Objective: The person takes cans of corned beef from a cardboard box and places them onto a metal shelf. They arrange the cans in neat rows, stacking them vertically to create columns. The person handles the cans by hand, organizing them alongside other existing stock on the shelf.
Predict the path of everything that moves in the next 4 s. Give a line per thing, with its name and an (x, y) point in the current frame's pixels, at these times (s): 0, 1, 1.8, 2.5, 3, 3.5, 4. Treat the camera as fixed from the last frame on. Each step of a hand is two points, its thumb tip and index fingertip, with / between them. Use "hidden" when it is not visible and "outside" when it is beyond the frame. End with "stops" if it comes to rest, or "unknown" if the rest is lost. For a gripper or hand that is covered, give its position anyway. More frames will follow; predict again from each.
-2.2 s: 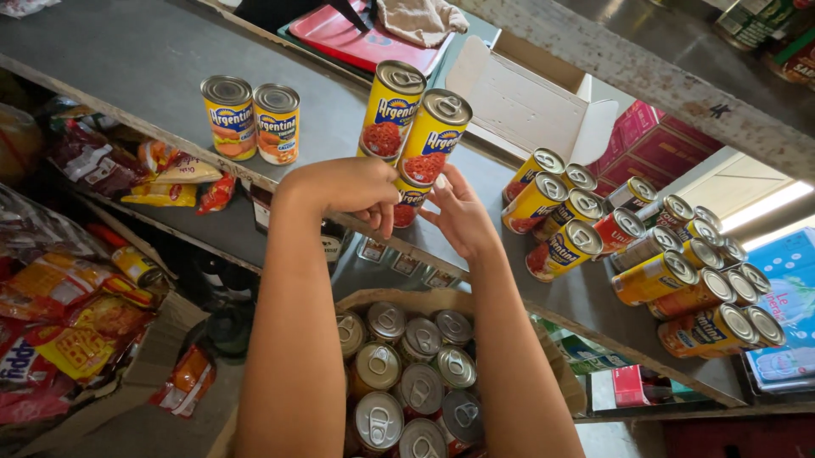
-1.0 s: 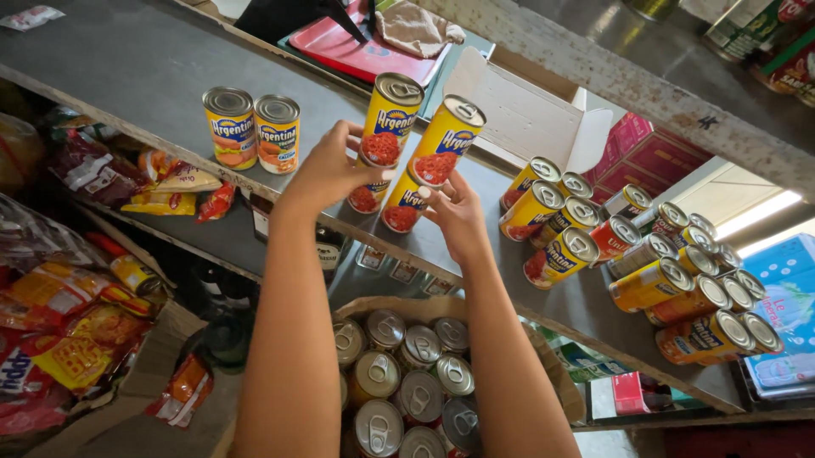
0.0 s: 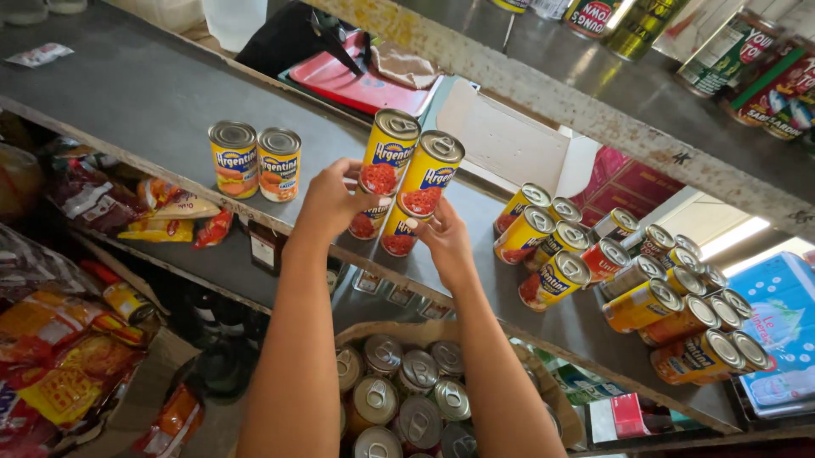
yellow Argentina corned beef can: (401, 232) (400, 230) (400, 230) (401, 221) (404, 219) stops
right hand: (410, 220)/(419, 190) (414, 214)/(423, 190) (398, 224)/(415, 194) (403, 217)/(421, 192) (391, 218)/(423, 195) stops

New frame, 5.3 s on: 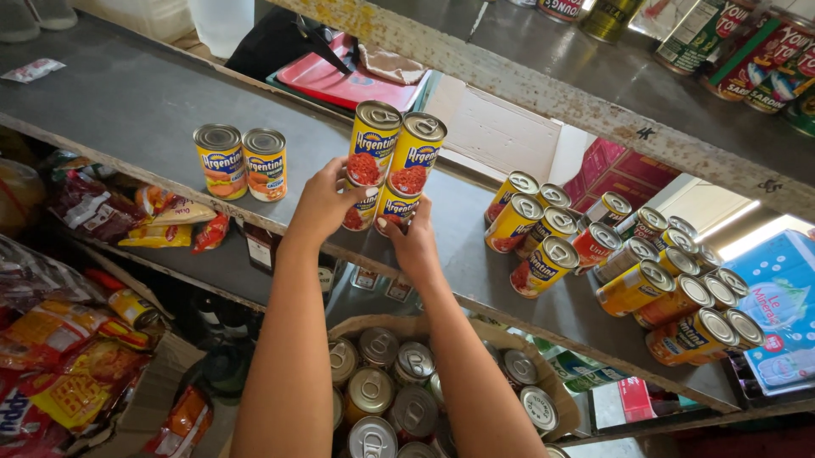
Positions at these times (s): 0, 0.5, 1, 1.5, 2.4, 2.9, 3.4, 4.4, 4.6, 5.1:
yellow Argentina corned beef can: (544, 267) (544, 267) (544, 267) (544, 267) (466, 250) (466, 248) (468, 248) (459, 246) (460, 245) (462, 240)
yellow Argentina corned beef can: (550, 229) (550, 229) (550, 229) (550, 229) (550, 229) (550, 229) (553, 239) (547, 239) (543, 239) (555, 195)
left hand: (371, 191)/(357, 160) (374, 191)/(359, 163) (345, 177)/(318, 134) (527, 200)/(531, 177) (484, 264)/(471, 216) (485, 265)/(471, 212) (486, 265)/(473, 215) (461, 276)/(462, 225) (462, 274)/(460, 236) (465, 267)/(455, 223)
right hand: (382, 220)/(407, 193) (407, 195)/(416, 174) (411, 186)/(450, 160) (606, 216)/(622, 199) (511, 219)/(507, 205) (543, 231)/(559, 225) (542, 235)/(570, 223) (520, 247)/(557, 233) (513, 250)/(548, 230) (515, 204)/(540, 187)

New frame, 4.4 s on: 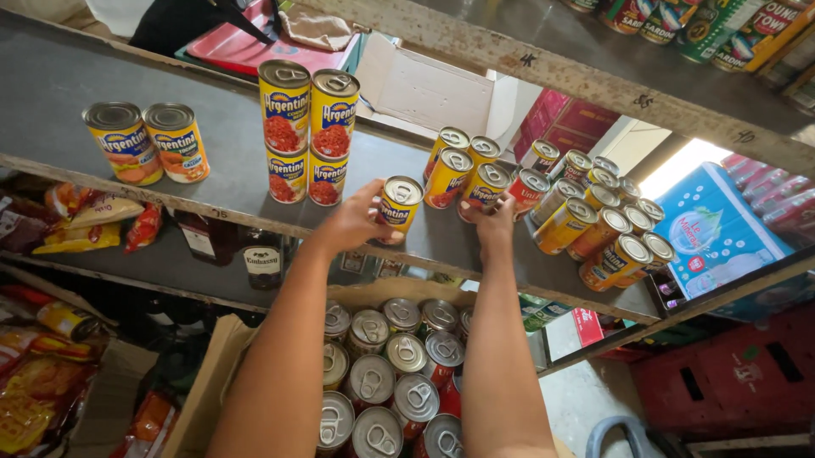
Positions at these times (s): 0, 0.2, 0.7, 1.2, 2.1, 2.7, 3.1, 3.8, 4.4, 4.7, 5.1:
yellow Argentina corned beef can: (397, 209) (399, 208) (400, 203) (398, 211) (395, 215) (393, 214) (393, 216) (393, 215) (395, 209) (388, 202) (376, 193)
yellow Argentina corned beef can: (483, 192) (477, 192) (472, 143) (414, 152) (414, 153) (414, 151) (413, 154) (413, 150) (415, 146) (408, 141) (394, 132)
left hand: (402, 238)/(398, 188) (403, 236)/(398, 199) (406, 229)/(392, 187) (409, 227)/(389, 190) (390, 189)/(392, 172) (387, 186)/(391, 168) (390, 189)/(391, 170) (394, 191)/(393, 168) (390, 181)/(382, 158) (222, 110)/(185, 84) (298, 154)/(269, 118)
right hand: (462, 204)/(496, 186) (455, 208)/(486, 184) (443, 160)/(466, 140) (393, 177)/(418, 147) (420, 190)/(417, 171) (417, 193)/(414, 169) (409, 198)/(411, 171) (420, 189)/(414, 168) (391, 212)/(403, 169) (384, 203)/(401, 172) (378, 195)/(389, 166)

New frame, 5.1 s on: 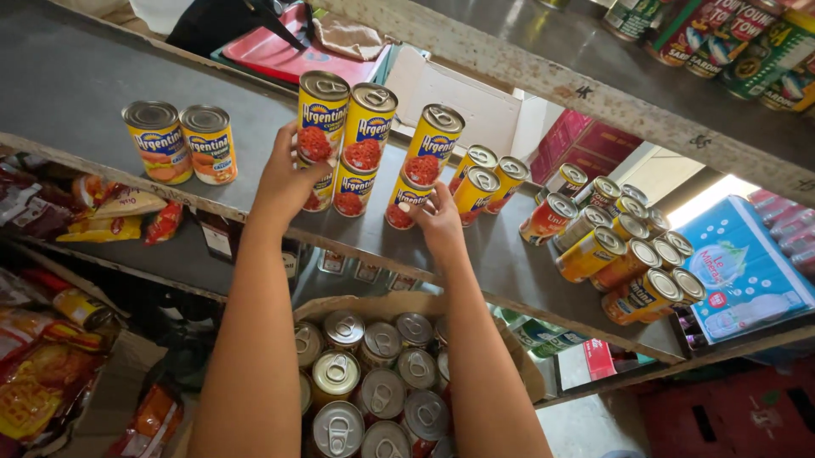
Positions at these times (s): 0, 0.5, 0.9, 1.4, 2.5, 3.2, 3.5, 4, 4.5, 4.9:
yellow Argentina corned beef can: (406, 205) (398, 198) (391, 196) stops
yellow Argentina corned beef can: (432, 146) (420, 138) (414, 136) stops
yellow Argentina corned beef can: (474, 195) (474, 195) (474, 195) (474, 195) (474, 195) (456, 211) (446, 228) (456, 230) (454, 229) (451, 225)
left hand: (333, 160)/(307, 123) (336, 164)/(320, 138) (338, 165)/(323, 137) (337, 166)/(322, 138) (278, 109)/(245, 85) (441, 228)/(440, 189) (441, 242)/(440, 199) (467, 245)/(456, 217) (463, 242)/(460, 217) (460, 240)/(452, 214)
right hand: (406, 207)/(419, 179) (393, 199)/(409, 169) (387, 198)/(403, 166) (407, 179)/(413, 161) (499, 173)/(517, 160) (455, 240)/(458, 212) (464, 239)/(452, 228) (492, 216)/(534, 187) (475, 212)/(499, 197) (487, 195)/(501, 179)

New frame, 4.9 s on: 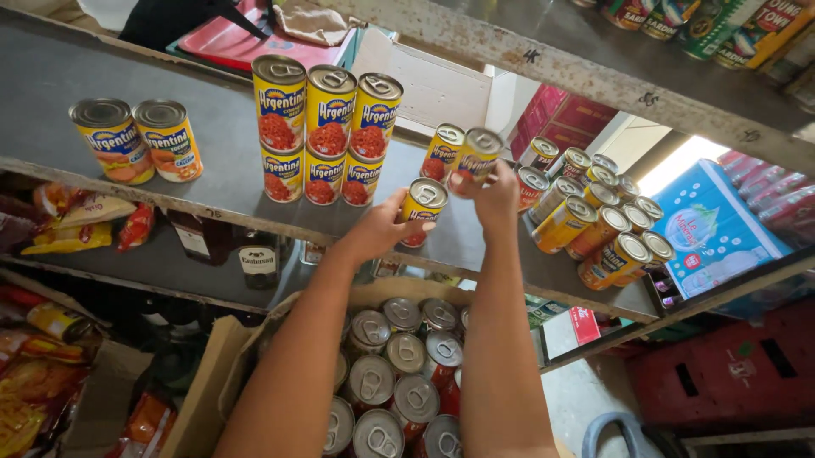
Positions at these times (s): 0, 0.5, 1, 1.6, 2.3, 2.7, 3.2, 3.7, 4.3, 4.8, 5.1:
yellow Argentina corned beef can: (422, 211) (413, 210) (411, 215) (410, 217) stops
yellow Argentina corned beef can: (475, 162) (454, 155) (436, 164) (439, 162) (434, 160) (430, 159) (427, 161) stops
left hand: (432, 225)/(423, 200) (419, 218)/(408, 187) (418, 215)/(407, 180) (399, 194)/(409, 172) (413, 203)/(408, 175) (410, 202)/(406, 176) (413, 202)/(409, 175) (258, 116)/(208, 85) (278, 180)/(261, 152) (283, 172)/(265, 143) (294, 187)/(260, 179)
right hand: (457, 179)/(470, 161) (444, 173)/(460, 153) (423, 198)/(431, 167) (434, 200)/(434, 173) (436, 196)/(433, 174) (435, 197)/(430, 172) (439, 200)/(435, 172) stops

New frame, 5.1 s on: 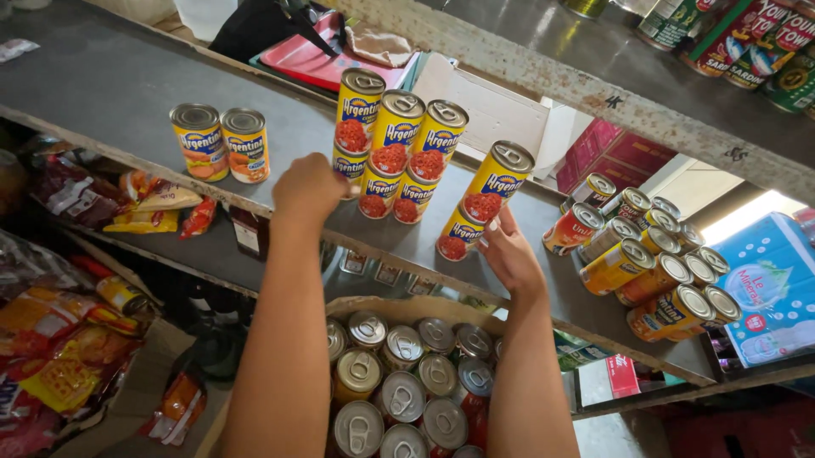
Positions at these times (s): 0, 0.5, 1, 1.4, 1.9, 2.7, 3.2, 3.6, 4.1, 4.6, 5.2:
yellow Argentina corned beef can: (378, 195) (383, 190) (384, 185) (384, 181) stops
yellow Argentina corned beef can: (414, 200) (414, 200) (414, 200) (414, 200) (414, 200) (417, 184) (416, 182) (415, 183) (417, 181) (417, 181) hidden
yellow Argentina corned beef can: (437, 141) (437, 141) (437, 141) (437, 141) (437, 141) (436, 131) (435, 131) (436, 130) (445, 122) stops
yellow Argentina corned beef can: (460, 237) (461, 237) (460, 236) (459, 235) (458, 237) (458, 237) (457, 237) (457, 239) (456, 240) (448, 241) (403, 229)
yellow Argentina corned beef can: (495, 183) (496, 183) (496, 181) (496, 181) (495, 182) (494, 180) (493, 182) (493, 183) (495, 177) (481, 181) (429, 167)
left hand: (356, 191)/(326, 180) (383, 191)/(368, 187) (386, 191)/(366, 185) (384, 185)/(364, 176) (382, 185)/(366, 181) (424, 199)/(396, 184) (430, 206)/(421, 204) (436, 218)/(434, 191) (481, 210)/(480, 177) (463, 222)/(454, 204) (414, 212)/(419, 183)
right hand: (490, 223)/(488, 194) (490, 220)/(486, 196) (489, 223)/(487, 194) (488, 221)/(488, 194) (488, 223)/(487, 194) (488, 223)/(487, 195) (487, 225)/(486, 197) (487, 225)/(484, 197) (463, 237)/(474, 194) (455, 240)/(465, 194) (407, 228)/(417, 190)

